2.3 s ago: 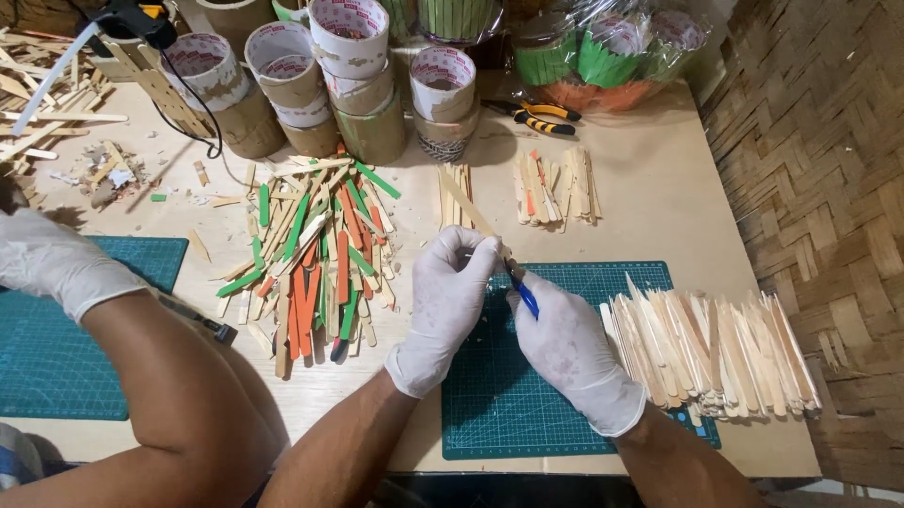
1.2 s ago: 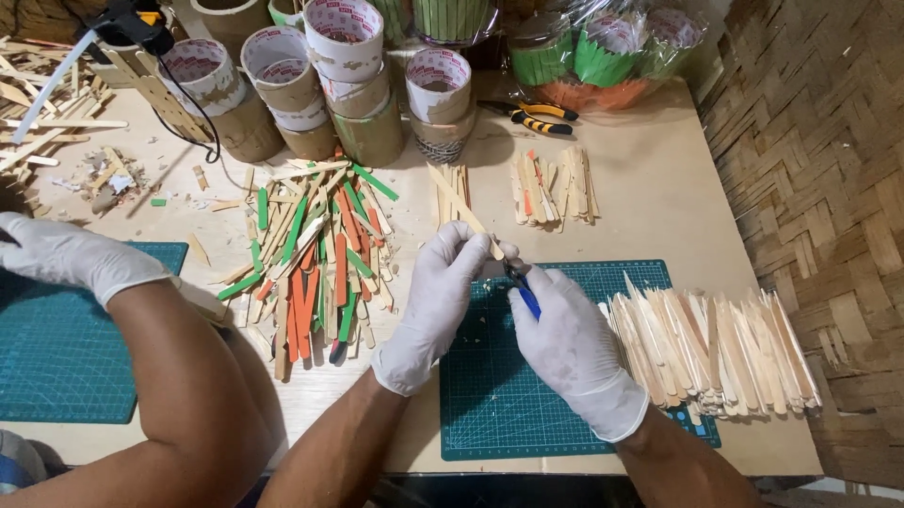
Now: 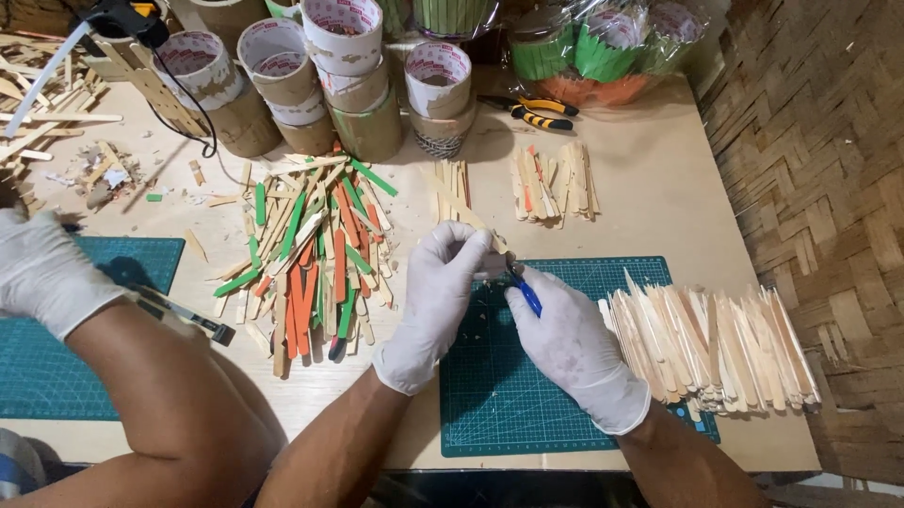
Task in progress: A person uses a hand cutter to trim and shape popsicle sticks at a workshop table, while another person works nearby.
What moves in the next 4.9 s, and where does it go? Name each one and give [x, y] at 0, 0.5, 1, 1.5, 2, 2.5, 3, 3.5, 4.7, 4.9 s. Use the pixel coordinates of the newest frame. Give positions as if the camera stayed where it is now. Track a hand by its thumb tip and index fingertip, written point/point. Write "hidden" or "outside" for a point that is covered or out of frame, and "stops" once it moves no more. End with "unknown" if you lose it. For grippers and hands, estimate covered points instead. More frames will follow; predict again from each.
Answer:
left hand: [493, 234]/[486, 246] [492, 238]/[490, 249] [497, 237]/[493, 249] [499, 238]/[496, 249] [501, 236]/[498, 244] [501, 240]/[501, 246] [504, 241]/[502, 252] [502, 242]/[502, 252] [478, 252]/[479, 247] [477, 251]/[479, 248]
right hand: [506, 285]/[511, 274] [511, 289]/[514, 275] [513, 292]/[516, 279] [513, 294]/[517, 278] [514, 291]/[516, 279] [512, 286]/[518, 280] [509, 277]/[525, 295] [512, 275]/[530, 296] [497, 291]/[511, 275] [497, 295]/[509, 281]

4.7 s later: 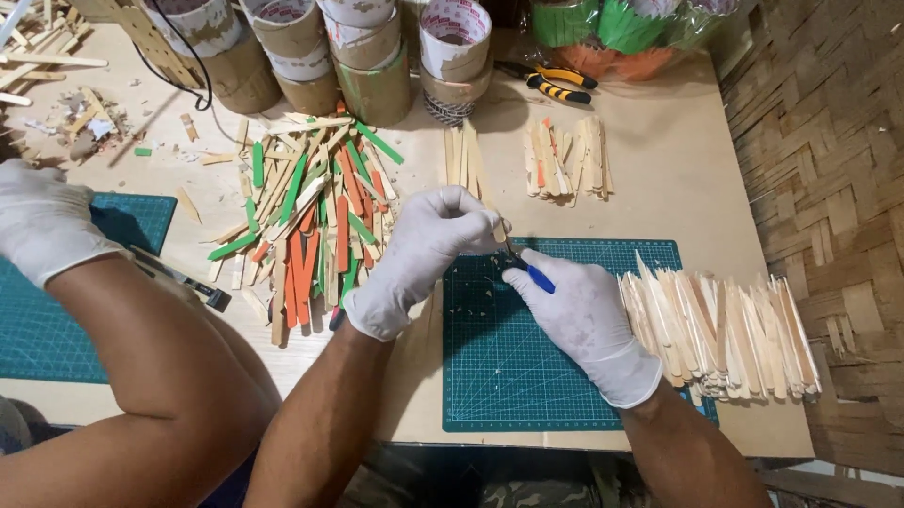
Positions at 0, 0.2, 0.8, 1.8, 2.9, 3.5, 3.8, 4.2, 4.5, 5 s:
pointed plain popsicle stick: [480, 176] [485, 178] [487, 183] [492, 189] [509, 186] [512, 187] [514, 185] [506, 183] [477, 184] [484, 192]
left hand: [490, 227]/[491, 222] [490, 226]/[492, 223] [491, 232]/[490, 230] [490, 243]/[493, 241] [498, 212]/[517, 221] [505, 215]/[523, 225] [507, 215]/[531, 221] [520, 227]/[518, 225] [511, 216]/[502, 217] [511, 213]/[508, 222]
right hand: [507, 269]/[522, 254] [506, 273]/[518, 259] [505, 280]/[512, 264] [502, 283]/[508, 271] [506, 274]/[532, 313] [510, 271]/[543, 314] [510, 270]/[542, 310] [510, 271]/[525, 275] [514, 264]/[525, 249] [517, 263]/[526, 251]

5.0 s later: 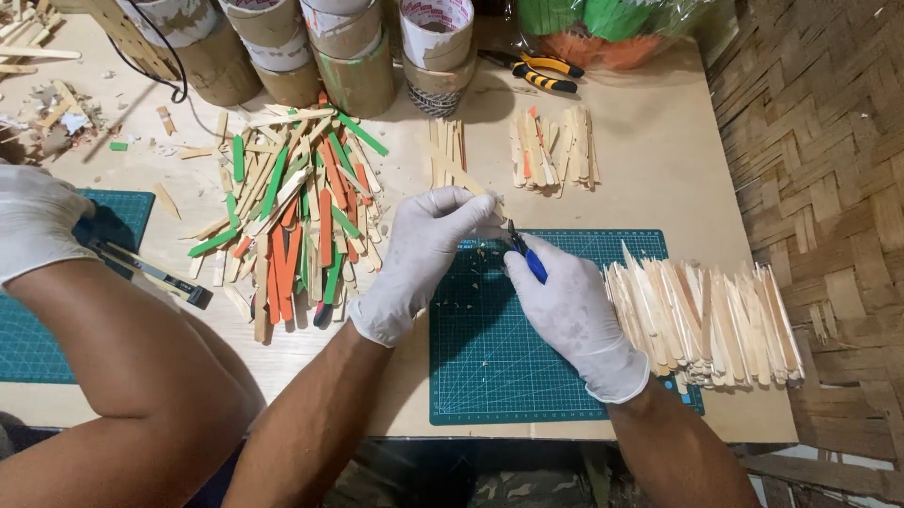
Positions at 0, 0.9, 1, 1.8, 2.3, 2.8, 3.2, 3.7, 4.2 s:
right hand: [504, 253]/[513, 242] [511, 252]/[520, 238] [513, 252]/[521, 238] [511, 255]/[517, 247] [511, 253]/[520, 246] [518, 245]/[523, 254] [519, 241]/[524, 256] [518, 241]/[524, 255] [508, 245]/[515, 238]

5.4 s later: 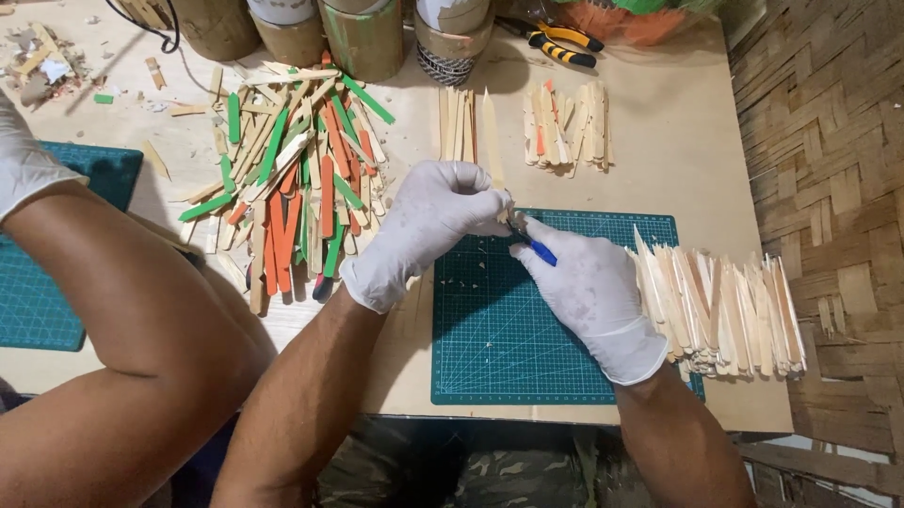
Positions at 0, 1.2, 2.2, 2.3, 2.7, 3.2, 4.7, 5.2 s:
blue-handled cutter: [537, 247] [538, 250] [533, 239] [532, 240] [568, 222] [581, 214] [582, 213] [526, 260]
pointed plain popsicle stick: [493, 148] [502, 156] [499, 154] [495, 157] [484, 148] [500, 158] [513, 184] [468, 188]
left hand: [500, 206]/[502, 205] [496, 216]/[505, 215] [504, 207]/[506, 211] [505, 204]/[505, 210] [515, 186]/[510, 198] [536, 197]/[524, 205] [509, 213]/[507, 198] [475, 177]/[460, 152]
right hand: [519, 250]/[521, 224] [516, 246]/[525, 236] [516, 239]/[529, 218] [518, 242]/[527, 207] [519, 217]/[528, 226] [528, 202]/[534, 222] [563, 194]/[553, 191] [516, 269]/[510, 228]

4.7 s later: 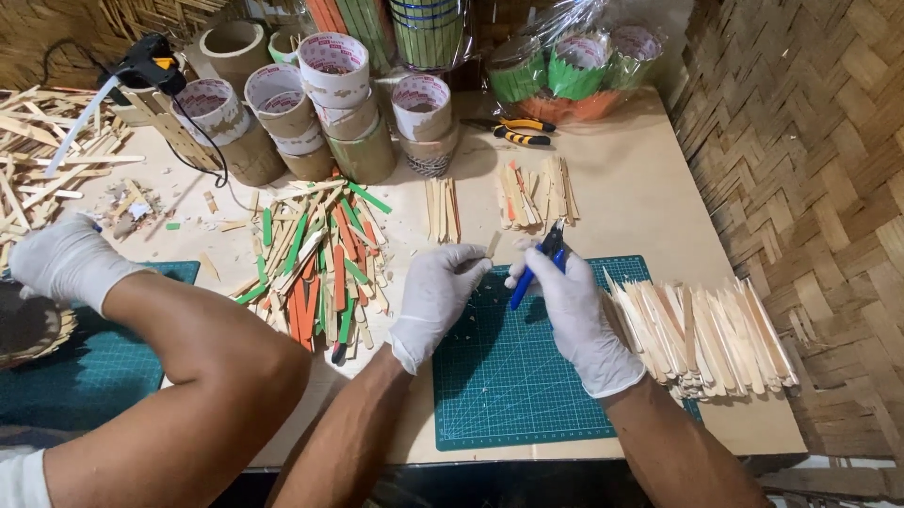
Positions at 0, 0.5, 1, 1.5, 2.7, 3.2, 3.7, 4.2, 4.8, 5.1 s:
blue-handled cutter: [544, 261] [507, 306] [498, 323] [497, 323] [501, 330] [501, 330] [487, 304] [500, 261] [492, 262] [490, 264]
pointed plain popsicle stick: [492, 247] [458, 256] hidden hidden hidden hidden hidden hidden hidden hidden
left hand: [492, 271]/[489, 259] [461, 246]/[447, 228] [438, 228]/[429, 220] [447, 202]/[435, 200] unknown
right hand: [528, 249]/[523, 247] [502, 315]/[495, 283] [487, 332]/[487, 302] [488, 330]/[488, 301] [500, 355]/[515, 308] [501, 356]/[525, 314] [486, 316]/[494, 305] [514, 239]/[475, 251] [497, 256]/[475, 254] [493, 262]/[473, 256]

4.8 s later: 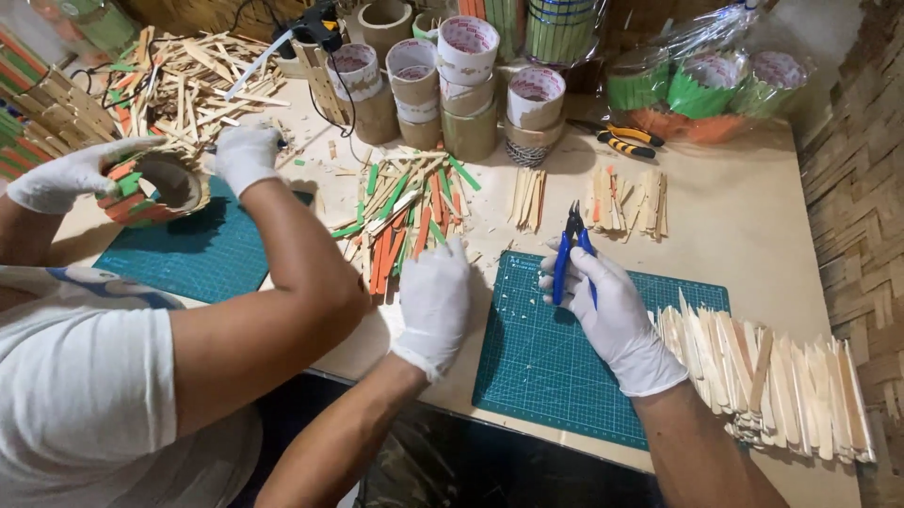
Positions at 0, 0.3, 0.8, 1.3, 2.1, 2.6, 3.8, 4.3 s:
blue-handled cutter: [572, 251] [570, 253] [574, 258] [573, 260] [576, 257] [598, 251] stops
tan wooden popsicle stick: hidden hidden hidden hidden [432, 192] [552, 264] hidden hidden
left hand: [465, 264]/[453, 253] [434, 242]/[416, 233] [413, 230]/[409, 232] [410, 206]/[407, 201] [466, 226]/[449, 197] [545, 296]/[542, 274] [447, 240]/[431, 241] [402, 209]/[398, 207]
right hand: [578, 247]/[557, 243] [573, 252]/[553, 244] [554, 261]/[548, 254] [551, 260]/[549, 258] [553, 258]/[551, 257] [558, 257]/[569, 260] [572, 249]/[569, 250] [573, 250]/[570, 249]

